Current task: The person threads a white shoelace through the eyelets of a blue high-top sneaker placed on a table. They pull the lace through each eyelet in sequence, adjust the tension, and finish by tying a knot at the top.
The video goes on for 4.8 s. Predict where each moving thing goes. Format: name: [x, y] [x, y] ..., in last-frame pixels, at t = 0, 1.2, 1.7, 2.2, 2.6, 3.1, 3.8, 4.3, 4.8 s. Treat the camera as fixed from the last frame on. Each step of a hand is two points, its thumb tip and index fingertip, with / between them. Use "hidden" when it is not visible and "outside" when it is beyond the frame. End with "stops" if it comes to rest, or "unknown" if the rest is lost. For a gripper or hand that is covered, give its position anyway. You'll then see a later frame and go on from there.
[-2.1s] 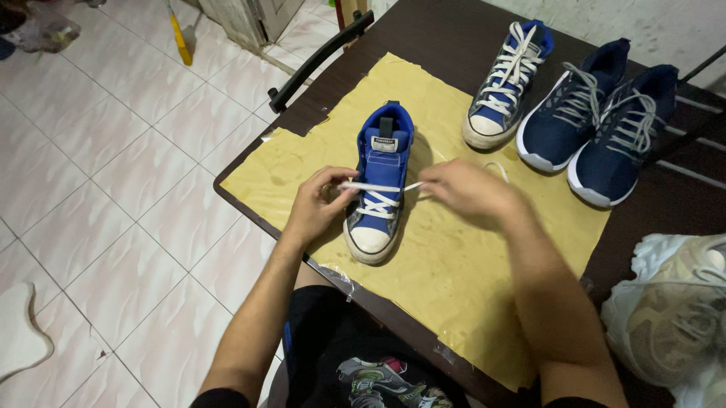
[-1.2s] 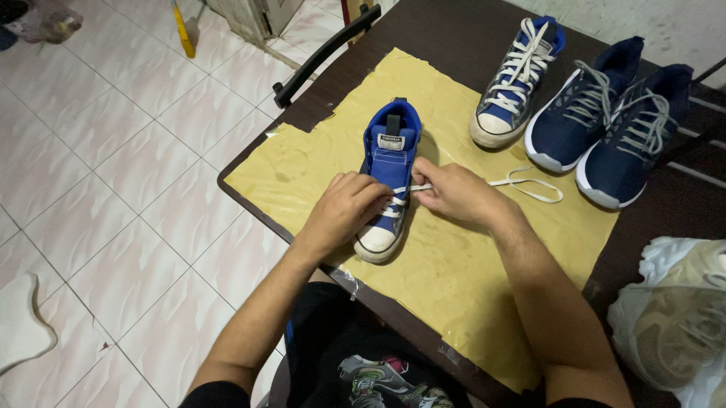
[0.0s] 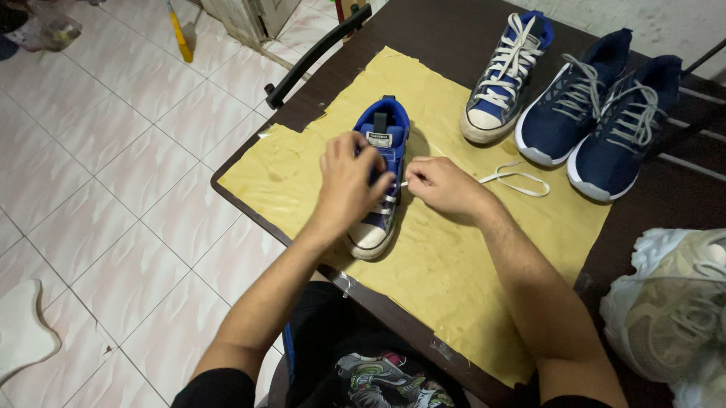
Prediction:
white shoelace: [394, 192] [384, 195] [385, 192] [383, 191] [383, 193] [385, 196] [383, 196] [381, 198] [374, 196]
left hand: [389, 179]/[376, 167] [353, 182]/[353, 190] [309, 140]/[316, 152] [289, 6]/[289, 13] [386, 165]/[378, 150] [393, 190]/[387, 169] [336, 198]/[343, 196] [370, 171]/[357, 180] [356, 164]/[358, 168]
right hand: [411, 182]/[415, 184] [421, 172]/[420, 188] [496, 147]/[488, 159] [488, 131]/[464, 109] [423, 139]/[424, 100] [426, 157]/[418, 141] [445, 170]/[445, 160] [373, 183]/[366, 175] [374, 174]/[378, 170]

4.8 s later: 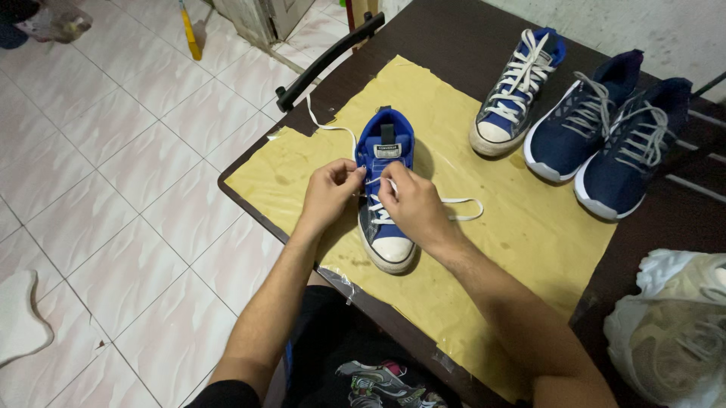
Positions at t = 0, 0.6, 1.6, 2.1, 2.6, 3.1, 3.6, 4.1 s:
left hand: [363, 170]/[365, 174] [363, 171]/[367, 176] [217, 109]/[218, 110] [363, 178]/[361, 174] [333, 164]/[332, 163] [293, 151]/[294, 153] [370, 188]/[365, 178] [363, 183]/[358, 181]
right hand: [382, 181]/[386, 178] [381, 181]/[389, 179] [406, 187]/[405, 180] [403, 197]/[414, 200] [401, 193]/[395, 180] [417, 165]/[413, 158] [383, 161]/[396, 136] [390, 144]/[396, 149]

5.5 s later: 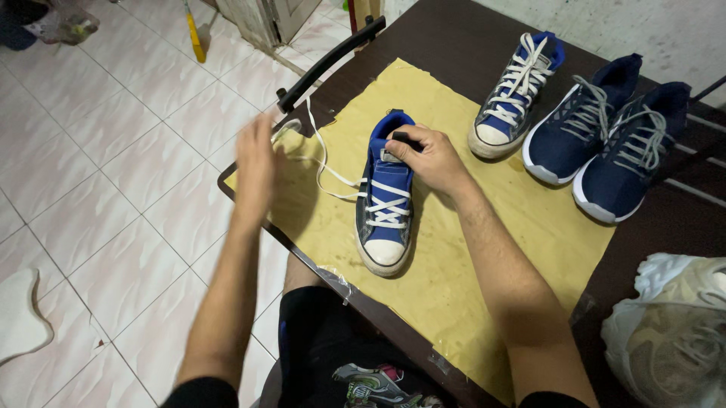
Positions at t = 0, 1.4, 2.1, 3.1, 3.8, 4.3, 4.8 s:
white shoelace: [380, 201] [382, 194] [381, 207] [390, 207] [395, 210] stops
left hand: [276, 152]/[272, 116] [303, 128]/[306, 134] [397, 201]/[397, 176] [399, 189]/[401, 179] [405, 191]/[402, 184] stops
right hand: [389, 146]/[388, 146] [435, 180]/[421, 179] [395, 181]/[404, 178] [408, 177]/[418, 188] stops

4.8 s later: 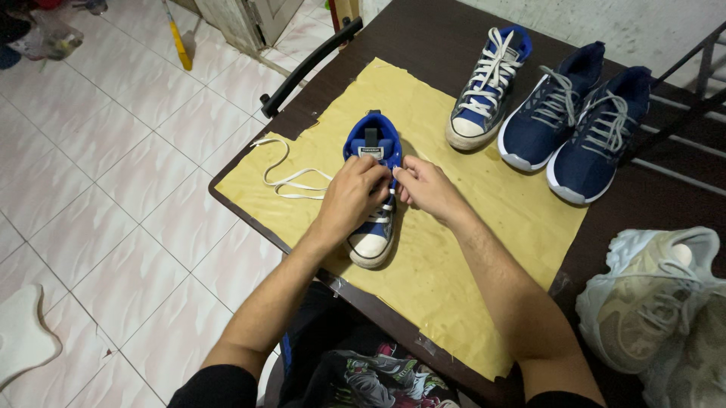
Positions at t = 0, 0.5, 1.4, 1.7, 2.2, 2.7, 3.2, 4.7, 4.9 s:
left hand: [387, 185]/[385, 178] [390, 184]/[388, 171] [345, 195]/[345, 183] [340, 192]/[343, 175] [379, 196]/[378, 185] [363, 162]/[363, 142] [375, 151]/[381, 141] [331, 183]/[332, 192] [291, 150]/[295, 156]
right hand: [394, 170]/[397, 182] [403, 178]/[402, 182] [402, 190]/[405, 188] [473, 172]/[474, 170] [399, 189]/[402, 190] [405, 180]/[405, 189] [406, 177]/[406, 188] [431, 186]/[433, 195] [475, 164]/[468, 172]

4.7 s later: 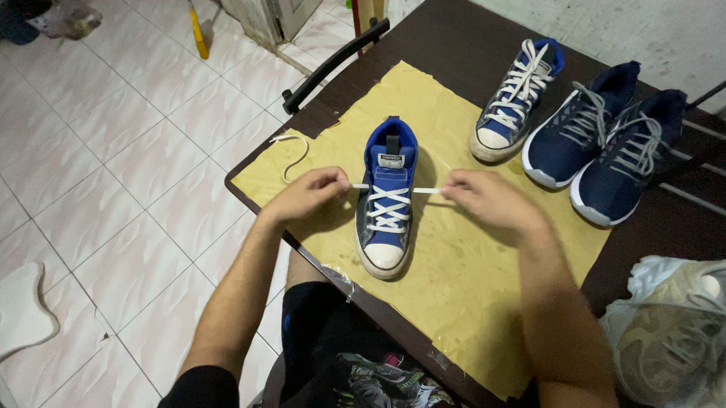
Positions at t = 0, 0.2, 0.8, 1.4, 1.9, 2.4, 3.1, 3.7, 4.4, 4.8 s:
left hand: [347, 183]/[347, 192] [311, 147]/[313, 153] [404, 235]/[412, 223] [394, 229]/[387, 196] [373, 205]/[369, 201] [389, 208]/[385, 207] [371, 182]/[370, 176] [369, 186]/[369, 176] [364, 176]/[367, 176] [271, 143]/[280, 151]
right hand: [448, 194]/[449, 203] [497, 175]/[488, 183] [497, 158]/[486, 156] [394, 213]/[401, 213] [407, 205]/[415, 206] [383, 217]/[381, 196] [374, 185]/[374, 177] [372, 181]/[374, 174] [375, 182]/[370, 174] [400, 180]/[400, 174]

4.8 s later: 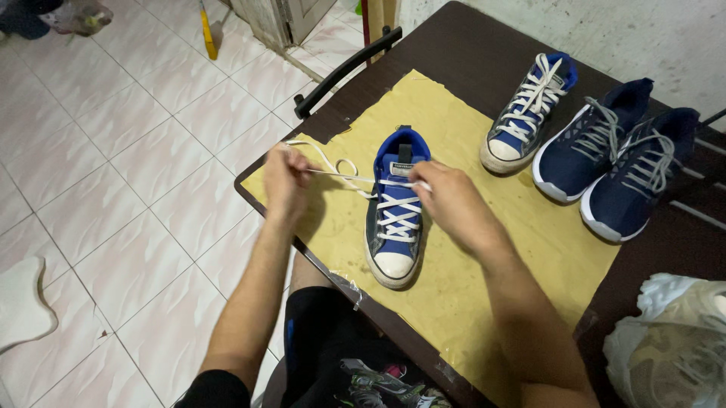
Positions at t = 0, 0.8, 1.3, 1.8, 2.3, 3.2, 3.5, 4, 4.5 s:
left hand: [283, 145]/[292, 154] [281, 141]/[275, 129] [374, 185]/[372, 185] [367, 184]/[373, 176] [367, 189]/[366, 183] [376, 177]/[372, 182] [371, 162]/[374, 171] [359, 173]/[357, 180] [414, 170]/[406, 149]
right hand: [413, 187]/[412, 181] [408, 189]/[409, 183] [396, 189]/[397, 181] [416, 174]/[418, 168] [385, 187]/[388, 184] [394, 162]/[397, 158] [399, 146]/[392, 153] [401, 152]/[394, 136] [417, 147]/[416, 156]

